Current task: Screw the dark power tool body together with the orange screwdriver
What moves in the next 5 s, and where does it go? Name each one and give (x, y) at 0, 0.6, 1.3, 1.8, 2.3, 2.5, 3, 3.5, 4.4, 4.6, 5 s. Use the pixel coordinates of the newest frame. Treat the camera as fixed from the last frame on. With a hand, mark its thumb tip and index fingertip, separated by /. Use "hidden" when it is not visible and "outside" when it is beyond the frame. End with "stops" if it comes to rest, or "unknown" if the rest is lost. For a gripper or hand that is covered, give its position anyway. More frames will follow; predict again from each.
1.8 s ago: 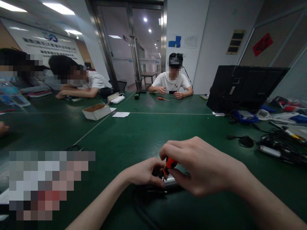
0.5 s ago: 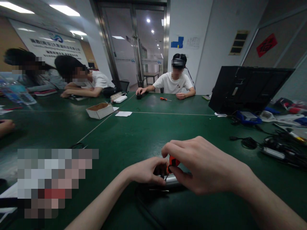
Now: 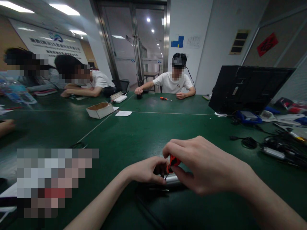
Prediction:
orange and black screwdriver: (173, 163) (173, 162) (175, 163) (174, 162) (175, 156) (174, 156) (175, 155) (175, 154) (173, 159) stops
dark power tool body with silver motor: (169, 181) (169, 181) (169, 181) (169, 181) (171, 176) (171, 176) (171, 176) (171, 177) (169, 173) stops
left hand: (165, 188)/(169, 173) (166, 187)/(169, 174) (165, 195)/(170, 173) (165, 194)/(168, 174) (167, 183)/(172, 171) (168, 181)/(171, 169) (168, 182)/(172, 170) (169, 183)/(171, 175) (171, 177)/(173, 168) (171, 178)/(170, 174) (169, 174)/(172, 174)
right hand: (176, 169)/(170, 165) (177, 168)/(171, 164) (169, 167)/(175, 162) (173, 171)/(174, 163) (175, 160)/(168, 154) (175, 160)/(170, 155) (175, 157)/(170, 152) (171, 162)/(167, 151) (174, 165)/(168, 160) (169, 164)/(173, 162) (176, 166)/(169, 162)

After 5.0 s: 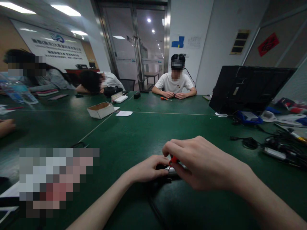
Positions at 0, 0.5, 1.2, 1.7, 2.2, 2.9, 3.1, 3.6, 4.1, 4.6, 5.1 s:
right hand: (176, 166)/(169, 162) (176, 164)/(171, 158) (177, 163)/(171, 159) (179, 165)/(174, 160) (176, 165)/(175, 161) (178, 165)/(175, 161) (173, 160)/(174, 156) (174, 161)/(173, 156) (173, 162)/(173, 158) (175, 163)/(175, 159) (176, 163)/(175, 158)

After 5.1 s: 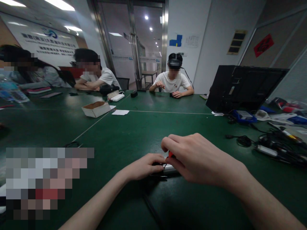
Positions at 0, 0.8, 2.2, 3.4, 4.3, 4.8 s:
right hand: (170, 161)/(169, 156) (167, 161)/(169, 156) (172, 163)/(170, 158) (163, 162)/(167, 156) (172, 162)/(168, 160) (173, 162)/(167, 156)

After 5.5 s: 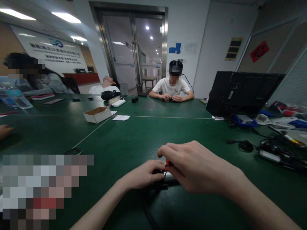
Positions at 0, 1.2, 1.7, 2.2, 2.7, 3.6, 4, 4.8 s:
right hand: (171, 170)/(164, 163) (169, 170)/(169, 164) (164, 168)/(169, 161) (169, 166)/(167, 163) (174, 171)/(168, 165) (164, 168)/(170, 163) (172, 171)/(169, 168) (172, 169)/(170, 166)

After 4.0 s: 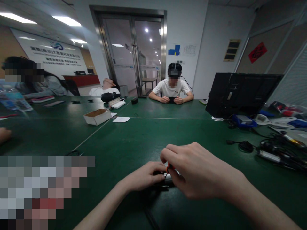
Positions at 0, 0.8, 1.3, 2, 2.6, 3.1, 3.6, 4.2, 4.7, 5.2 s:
right hand: (173, 172)/(169, 169) (173, 170)/(170, 168) (175, 172)/(170, 168) (174, 169)/(171, 165) (171, 166)/(171, 162) (168, 166)/(170, 162) (166, 165)/(170, 162) (165, 169)/(171, 164) (165, 166)/(168, 166) (162, 169)/(169, 164)

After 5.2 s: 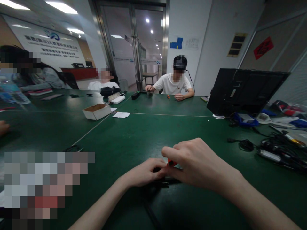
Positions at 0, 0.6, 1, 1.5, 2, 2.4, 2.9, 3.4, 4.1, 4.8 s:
right hand: (163, 168)/(170, 163) (162, 169)/(169, 164) (169, 170)/(169, 168) (171, 170)/(167, 166) (171, 163)/(170, 159) (171, 166)/(168, 161) (169, 167)/(168, 162) (169, 166)/(167, 162) (165, 167)/(169, 162) (168, 164)/(170, 161)

